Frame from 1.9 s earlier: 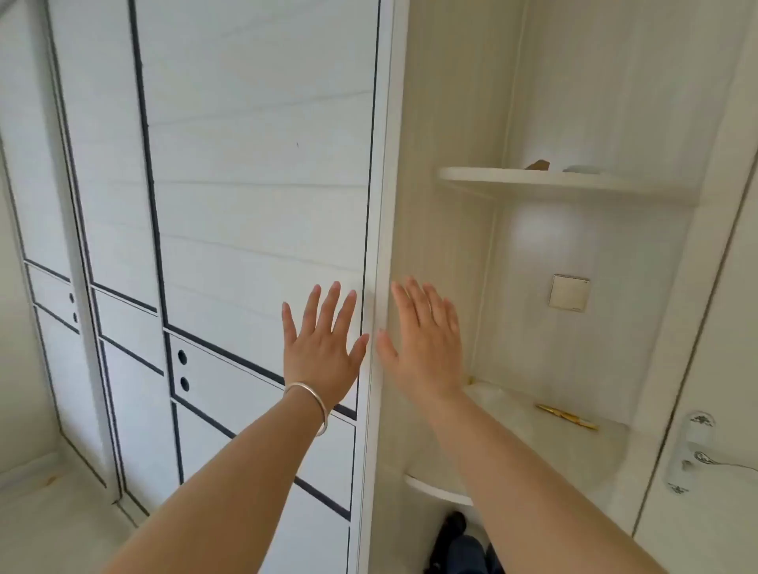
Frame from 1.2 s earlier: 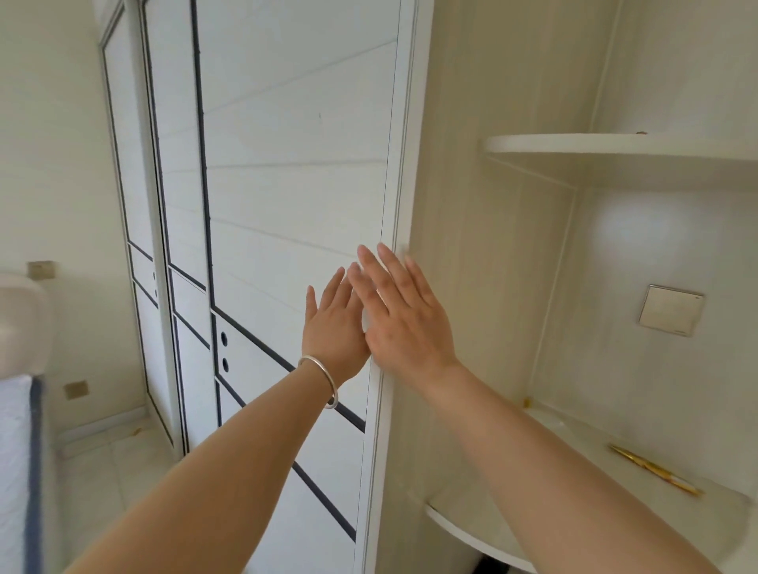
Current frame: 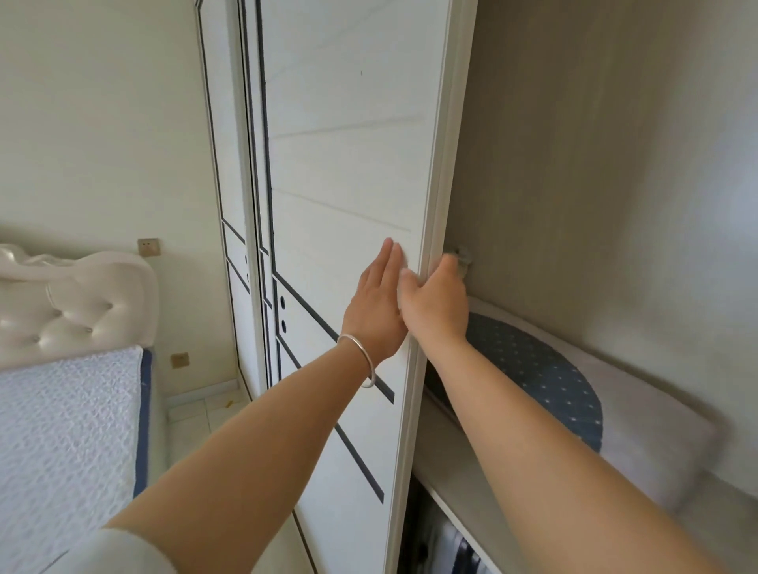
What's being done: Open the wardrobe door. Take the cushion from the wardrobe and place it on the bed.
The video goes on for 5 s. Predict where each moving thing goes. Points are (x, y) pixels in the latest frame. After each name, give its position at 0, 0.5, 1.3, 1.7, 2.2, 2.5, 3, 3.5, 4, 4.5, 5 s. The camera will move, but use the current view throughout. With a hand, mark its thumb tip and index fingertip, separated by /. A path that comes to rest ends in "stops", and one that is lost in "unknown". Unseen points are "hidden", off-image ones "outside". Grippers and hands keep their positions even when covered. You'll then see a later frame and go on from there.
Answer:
white sliding wardrobe door with black trim: (338, 254) (307, 241) (289, 232) (287, 234) (288, 233) (314, 377) stops
blue quilted cushion with pale pink border: (568, 396) (568, 396) (568, 396) (568, 396) (568, 396) (568, 396) (568, 396) (568, 396) (515, 375) (511, 373) (488, 373)
left hand: (413, 286)/(395, 239) (354, 260)/(338, 221) (319, 249)/(314, 225) (310, 247)/(310, 226) (322, 247)/(309, 224) (357, 248)/(352, 217) (471, 313)/(476, 296) (493, 343)/(468, 332) (452, 335)/(413, 362) (423, 338)/(416, 374) (405, 320)/(398, 347)
right hand: (408, 265)/(428, 265) (346, 242)/(368, 244) (318, 228)/(339, 227) (313, 224)/(336, 225) (311, 227)/(336, 226) (347, 227)/(354, 232) (475, 300)/(477, 308) (530, 346)/(547, 342) (522, 329)/(550, 340) (520, 323)/(541, 346) (548, 328)/(557, 364)

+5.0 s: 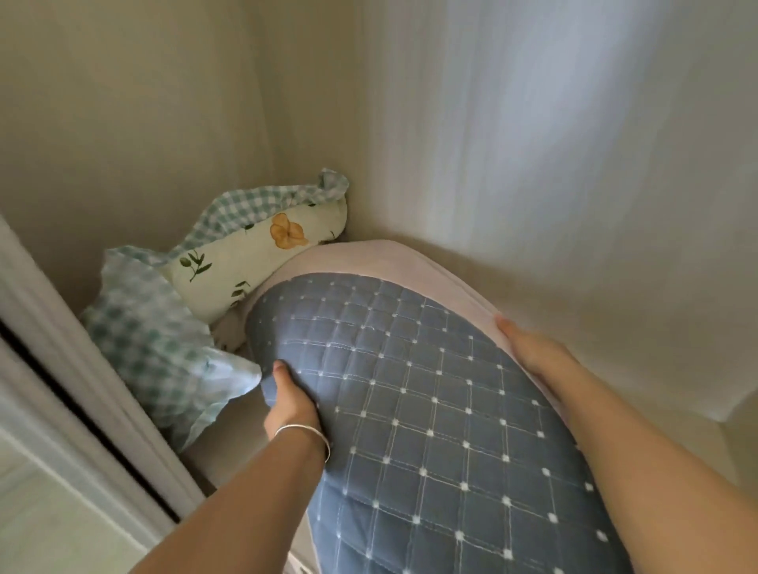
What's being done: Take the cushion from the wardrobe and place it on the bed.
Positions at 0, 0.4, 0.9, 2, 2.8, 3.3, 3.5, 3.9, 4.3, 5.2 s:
blue quilted cushion with pale pink border: (444, 432) hidden hidden hidden outside outside outside outside outside outside
left hand: (276, 364)/(280, 400) (167, 248)/(220, 305) unknown
right hand: (500, 309)/(513, 348) (595, 258)/(573, 297) outside/(572, 353) unknown

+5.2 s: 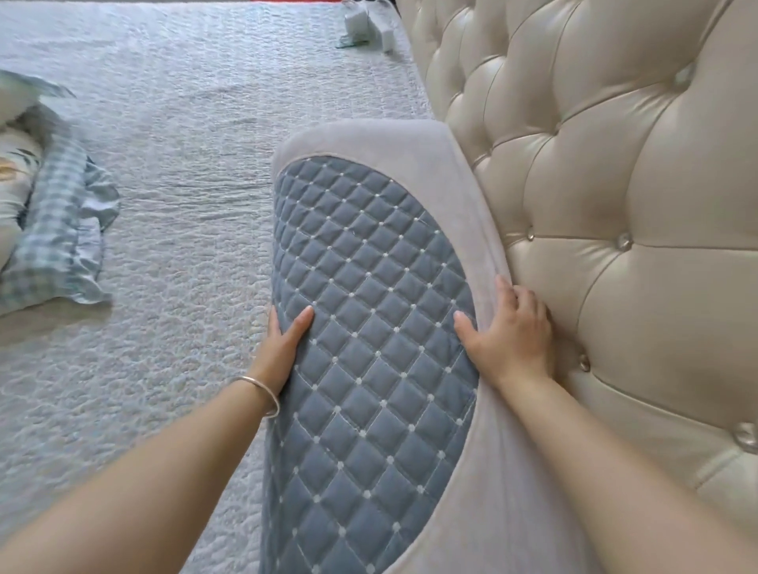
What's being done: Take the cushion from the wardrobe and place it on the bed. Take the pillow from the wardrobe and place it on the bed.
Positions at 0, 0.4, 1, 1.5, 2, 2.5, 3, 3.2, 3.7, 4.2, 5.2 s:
blue quilted cushion with pale pink border: (397, 343) (393, 352) (349, 325) (349, 325) (349, 325) hidden hidden hidden hidden hidden hidden
left hand: (317, 303)/(291, 292) (307, 316)/(278, 312) (188, 358)/(208, 356) unknown
right hand: (459, 311)/(502, 281) (462, 323)/(484, 308) (336, 411)/(359, 417) unknown

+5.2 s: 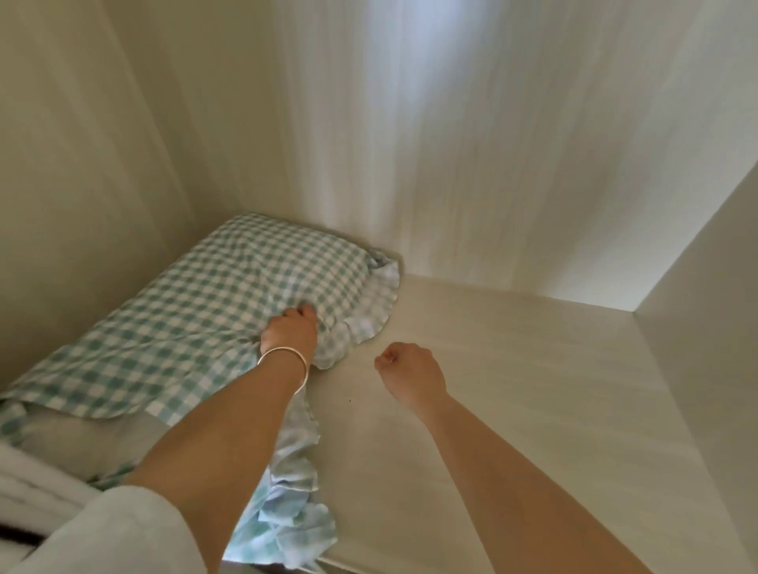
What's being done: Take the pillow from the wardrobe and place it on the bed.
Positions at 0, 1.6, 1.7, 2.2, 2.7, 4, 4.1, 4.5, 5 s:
floral pillow with gingham ruffle: (207, 337) (380, 366) (402, 370) (418, 417) hidden hidden hidden outside hidden
left hand: (297, 337)/(297, 304) (207, 327)/(218, 328) (220, 320)/(246, 324) (236, 273)/(227, 298) unknown
right hand: (385, 357)/(382, 368) (472, 273)/(432, 293) (482, 270)/(448, 279) (497, 241)/(449, 249) (459, 189)/(394, 217) unknown

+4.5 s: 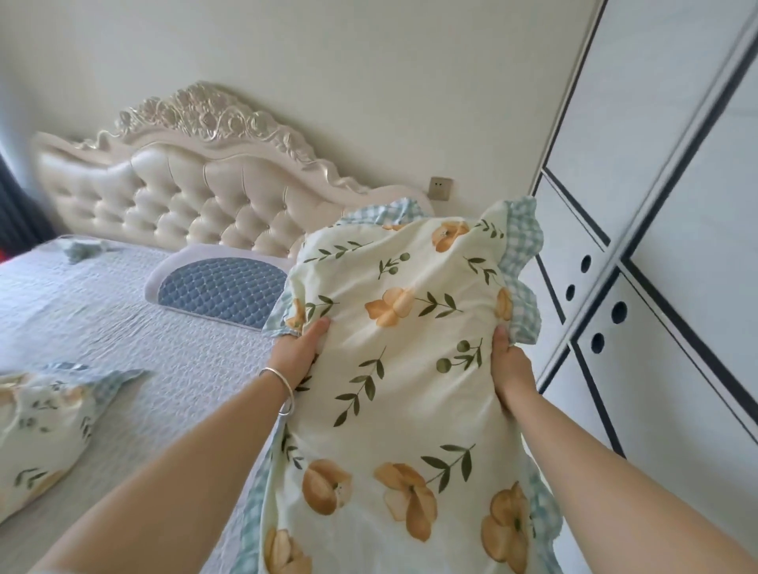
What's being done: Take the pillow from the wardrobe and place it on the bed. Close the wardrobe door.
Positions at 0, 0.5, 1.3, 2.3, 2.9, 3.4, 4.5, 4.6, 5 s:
floral pillow with gingham ruffle: (403, 391) (365, 292) (304, 239) (261, 254) (264, 252) (273, 244) hidden hidden hidden
left hand: (330, 314)/(314, 322) (309, 251)/(299, 272) (256, 236)/(251, 256) (230, 260)/(203, 275) (245, 266)/(220, 271) (276, 271)/(262, 270) (262, 492)/(249, 545) outside unknown
right hand: (504, 323)/(487, 353) (424, 247)/(422, 267) (315, 214)/(319, 224) (253, 239)/(256, 234) (266, 241)/(258, 240) (281, 254)/(277, 258) (255, 475)/(219, 500) (262, 546)/outside unknown

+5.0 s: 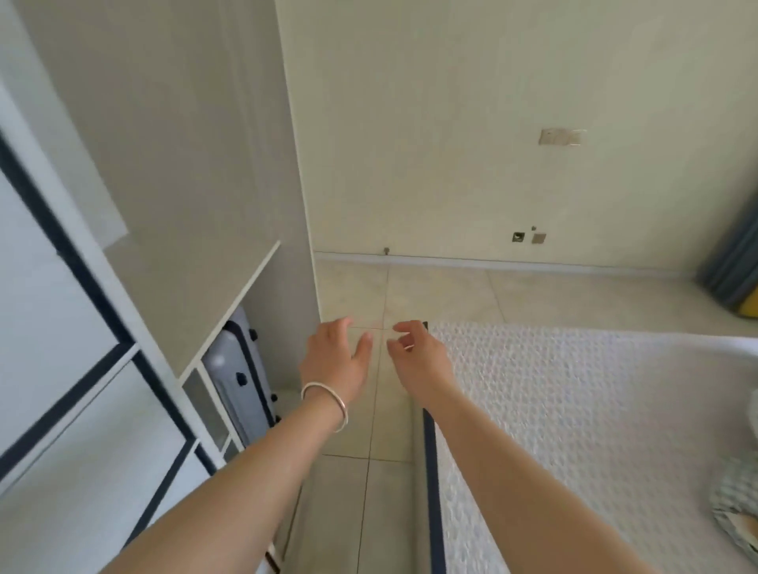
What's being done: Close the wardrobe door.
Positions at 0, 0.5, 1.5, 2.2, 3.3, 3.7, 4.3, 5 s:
white sliding wardrobe door with black trim: (59, 355) (59, 355) outside outside (59, 142) (91, 133) (130, 123) (164, 114)
left hand: (366, 330)/(351, 319) (246, 233)/(235, 228) (74, 140)/(62, 112) (117, 145)/(44, 96) (244, 111)/(219, 82) (261, 108)/(240, 80) (276, 108)/(256, 77) (291, 105)/(279, 75)
right hand: (391, 336)/(394, 324) (263, 238)/(254, 236) (15, 158)/(3, 164) (62, 163)/(63, 140) (240, 105)/(221, 112) (249, 104)/(242, 95) (271, 94)/(280, 77) (280, 99)/(290, 87)

